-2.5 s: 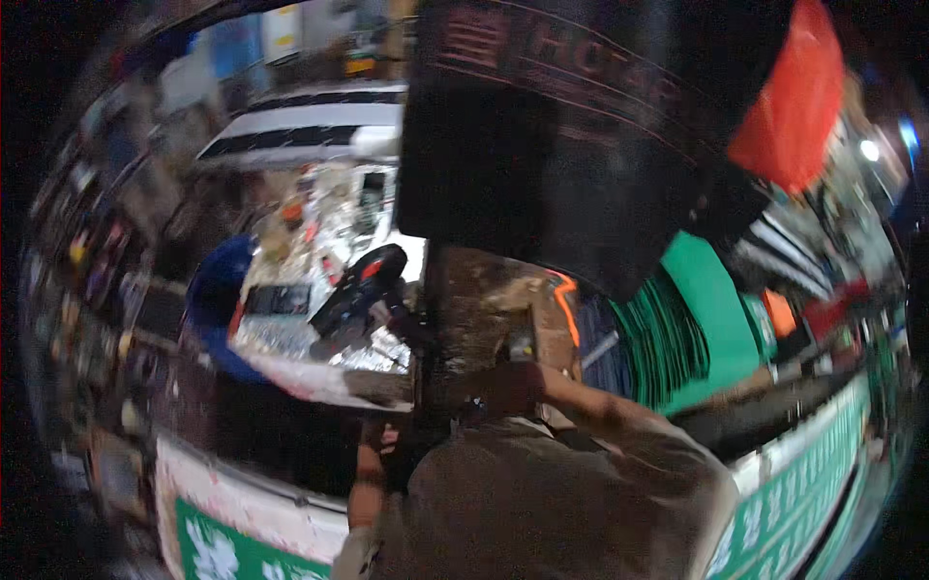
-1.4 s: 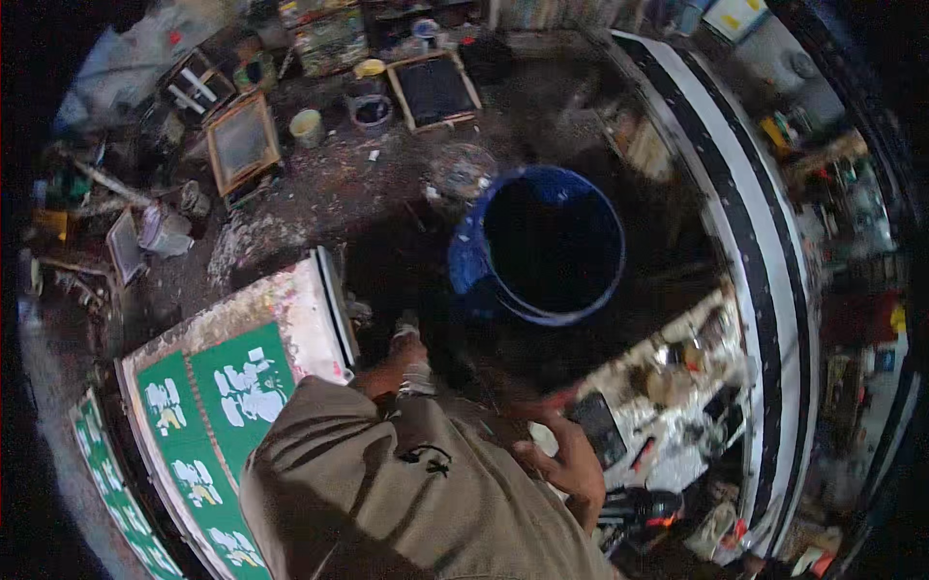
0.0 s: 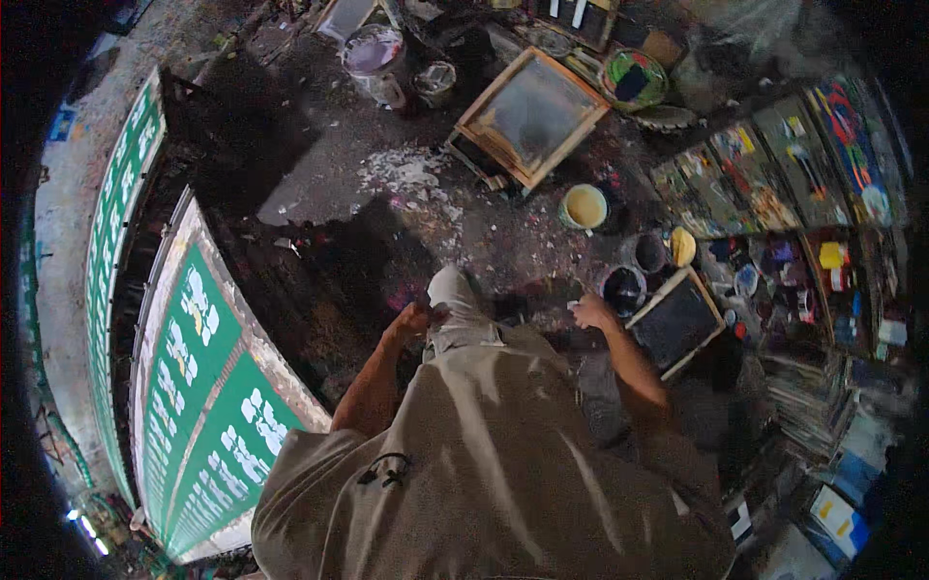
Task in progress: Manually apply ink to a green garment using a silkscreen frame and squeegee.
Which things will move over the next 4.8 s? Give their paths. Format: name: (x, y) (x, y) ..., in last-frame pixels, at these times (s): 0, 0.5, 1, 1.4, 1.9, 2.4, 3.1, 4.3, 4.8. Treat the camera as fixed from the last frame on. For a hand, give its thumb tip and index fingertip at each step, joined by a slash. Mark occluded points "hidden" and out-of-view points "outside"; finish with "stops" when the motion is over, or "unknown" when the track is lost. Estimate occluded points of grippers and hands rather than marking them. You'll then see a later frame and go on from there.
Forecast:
wooden silkscreen frame with peach ink: (533, 117) (533, 117) (533, 117) (520, 113) (452, 69) (242, 88) (119, 119) (124, 67) (115, 82)
wooden squeegee: (491, 164) (491, 164) (491, 164) (470, 166) (462, 166) (333, 120) (192, 95) (168, 42) (152, 56)
left hand: (441, 320)/(436, 318) (392, 234)/(395, 242) (422, 122)/(430, 128) (463, 113)/(460, 104) (390, 110)/(384, 120) (228, 169)/(227, 170) (122, 166)/(125, 173) (123, 95)/(129, 95) (118, 109)/(127, 104)
right hand: (566, 318)/(576, 320) (504, 287)/(497, 293) (540, 201)/(545, 211) (538, 172)/(548, 176) (537, 133)/(545, 133) (365, 31)/(368, 55) (198, 41)/(201, 56) (168, 18)/(176, 22) (143, 45)/(150, 46)

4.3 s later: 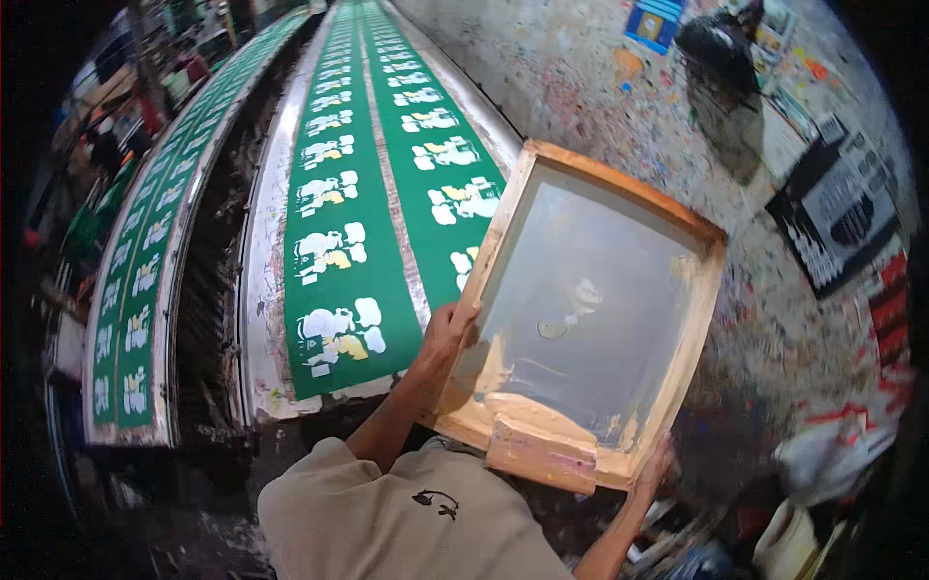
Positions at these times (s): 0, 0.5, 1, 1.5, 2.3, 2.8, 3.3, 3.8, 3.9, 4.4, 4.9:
wooden silkscreen frame with peach ink: (576, 312) (594, 244) (545, 254) (518, 331) (482, 294) (483, 306) (480, 295) stops
wooden squeegee: (541, 457) (615, 348) (621, 309) (610, 330) (569, 268) (559, 276) (578, 252) (569, 255) (573, 256) (576, 259) (552, 256)
left hand: (476, 303)/(475, 316) (513, 244)/(521, 267) (507, 301)/(519, 312) (548, 413)/(537, 405) (535, 348)/(540, 360) (529, 354)/(531, 373) (686, 265)/(683, 253) (728, 108)/(739, 123) (735, 118)/(744, 138) (743, 117)/(748, 139) (762, 165)/(765, 186)
right hand: (667, 433)/(651, 431) (688, 302)/(678, 312) (629, 246)/(626, 250) (572, 258)/(563, 254) (522, 214)/(509, 213) (516, 223)/(511, 216) (584, 239)/(573, 237) (573, 239)/(561, 238) (577, 238)/(566, 237) (576, 243)/(569, 243) (555, 238)/(544, 242)

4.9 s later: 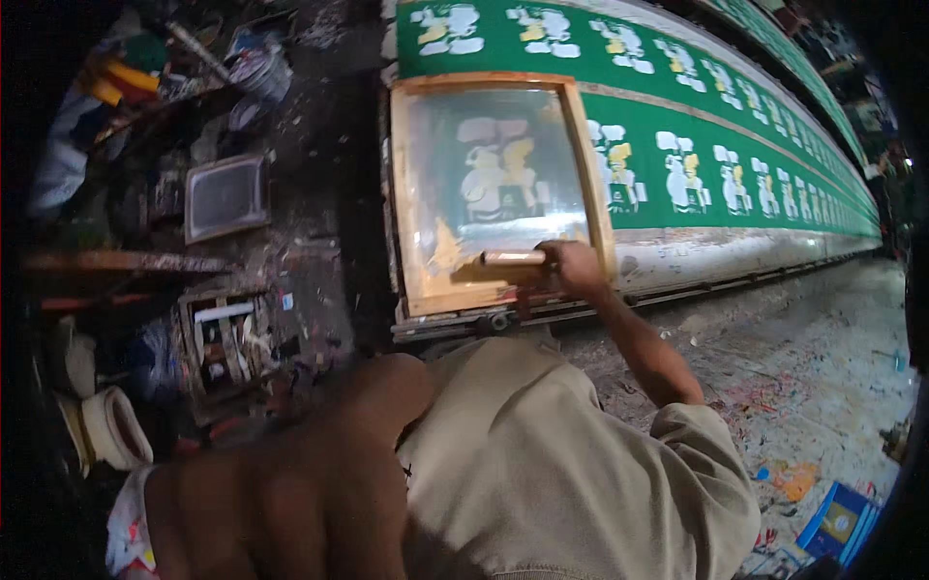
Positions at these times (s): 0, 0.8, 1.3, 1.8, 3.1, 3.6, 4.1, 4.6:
wooden squeegee: (521, 261) (478, 252) (472, 257) (517, 249) (511, 231) (528, 234) (530, 253) (527, 265)
left hand: outside (352, 320)/(357, 326) (385, 335)/(381, 340) (386, 336)/(378, 337) (389, 338)/(386, 343) (395, 328)/(392, 333) (393, 336)/(390, 339) (391, 341)/(388, 345)
right hand: (544, 267)/(541, 250) (503, 255)/(501, 247) (498, 263)/(493, 254) (536, 257)/(533, 240) (525, 250)/(527, 234) (550, 245)/(548, 231) (555, 253)/(546, 245) (549, 265)/(540, 255)

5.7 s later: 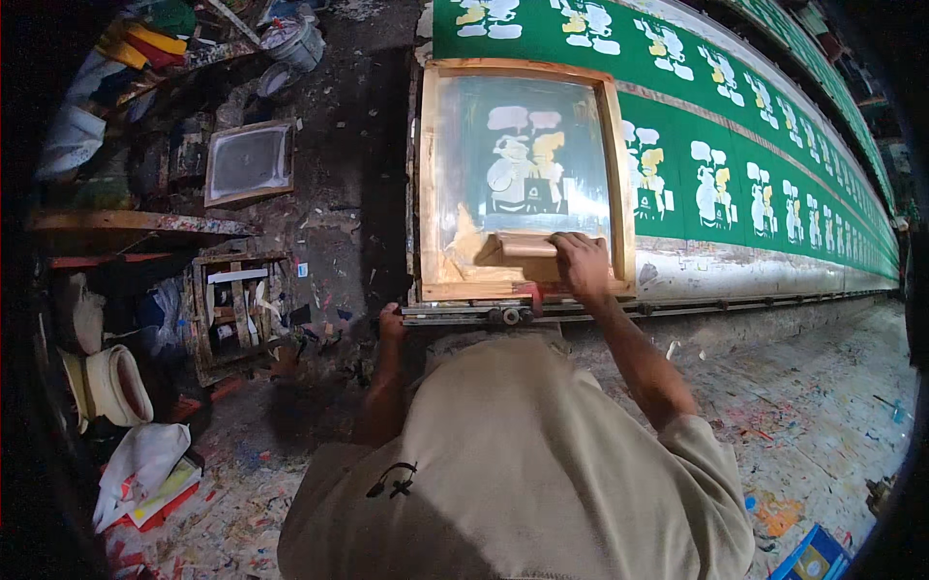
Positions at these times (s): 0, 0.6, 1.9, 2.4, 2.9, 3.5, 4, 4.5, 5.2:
wooden silkscreen frame with peach ink: (525, 177) (525, 177) (523, 178) (518, 181) (517, 165) (523, 166) (523, 166) (522, 174) (623, 162)
wooden squeegee: (537, 245) (569, 261) (535, 276) (538, 170) (608, 210) (525, 162) (522, 241) (531, 214) (694, 200)
left hand: (403, 306)/(400, 309) (384, 356)/(386, 358) (432, 202)/(415, 194) (435, 200)/(415, 190) (430, 192)/(411, 185) (503, 169)/(492, 148) (505, 258)/(493, 234) (442, 209)/(418, 195) (552, 177)/(535, 163)
right hand: (553, 258)/(547, 242) (586, 270)/(581, 257) (551, 290)/(551, 266) (557, 188)/(565, 184) (618, 229)/(628, 210) (556, 169)/(546, 159) (544, 242)/(542, 230) (562, 216)/(552, 200) (703, 211)/(696, 214)

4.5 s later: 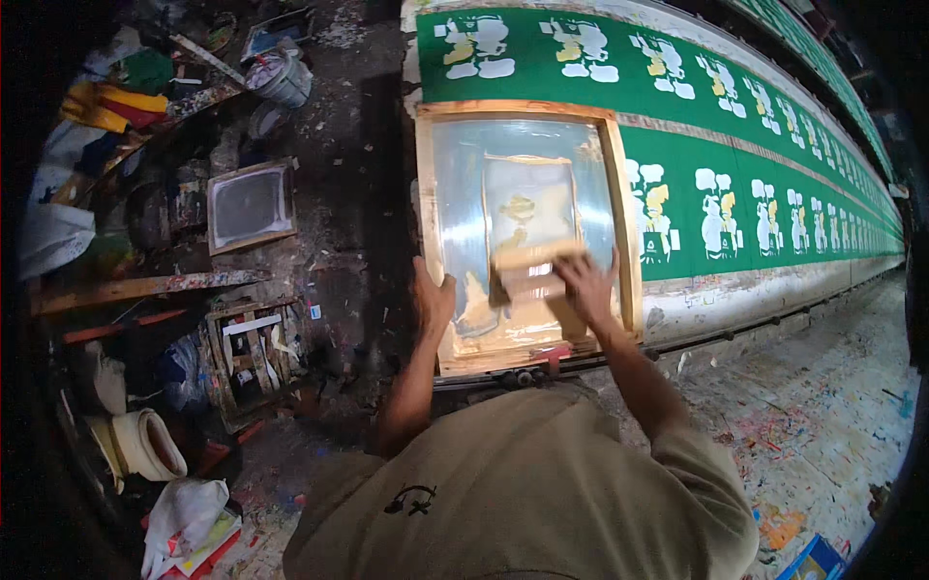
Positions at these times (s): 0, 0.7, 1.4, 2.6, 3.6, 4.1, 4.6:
wooden silkscreen frame with peach ink: (525, 232) (626, 202) (626, 222) (630, 224) (698, 210) (695, 221) (695, 221)
wooden squeegee: (537, 273) (698, 231) (694, 275) (635, 277) (755, 230) (728, 255) (712, 269)
left hand: (448, 273)/(423, 261) (556, 229)/(537, 216) (561, 269)/(545, 256) (572, 266)/(556, 257) (649, 235)/(633, 224) (682, 252)/(669, 238) (698, 278)/(694, 259)
right hand: (568, 272)/(557, 258) (708, 241)/(701, 245) (703, 291)/(707, 275) (660, 277)/(653, 266) (759, 242)/(756, 244) (743, 273)/(745, 260) (720, 278)/(723, 261)

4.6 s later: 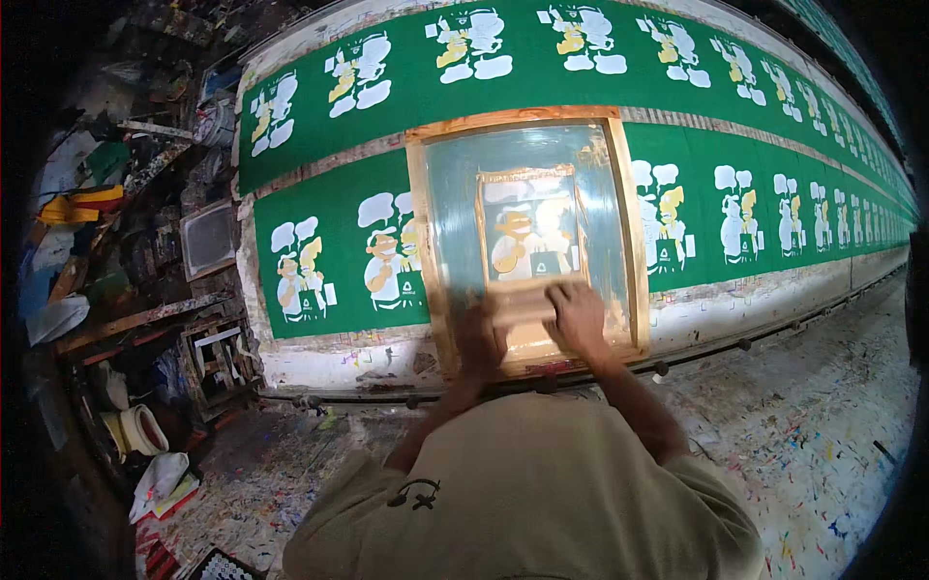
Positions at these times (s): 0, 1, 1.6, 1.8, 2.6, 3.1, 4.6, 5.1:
wooden silkscreen frame with peach ink: (525, 235) (559, 231) (653, 229) (663, 231) (642, 229) (652, 238) (734, 225) (728, 229)
wooden squeegee: (530, 304) (642, 259) (718, 260) (678, 257) (656, 304) (672, 215) (739, 283) (742, 231)
left hand: (504, 316)/(492, 294) (470, 273)/(451, 260) (574, 266)/(556, 252) (638, 261)/(619, 234) (567, 275)/(545, 263) (583, 264)/(559, 248) (736, 299)/(727, 279) (689, 258)/(675, 250)
right hand: (551, 314)/(549, 293) (651, 273)/(649, 262) (721, 279)/(720, 273) (698, 274)/(697, 255) (675, 314)/(672, 298) (697, 234)/(694, 222) (747, 283)/(750, 273) (758, 235)/(754, 226)

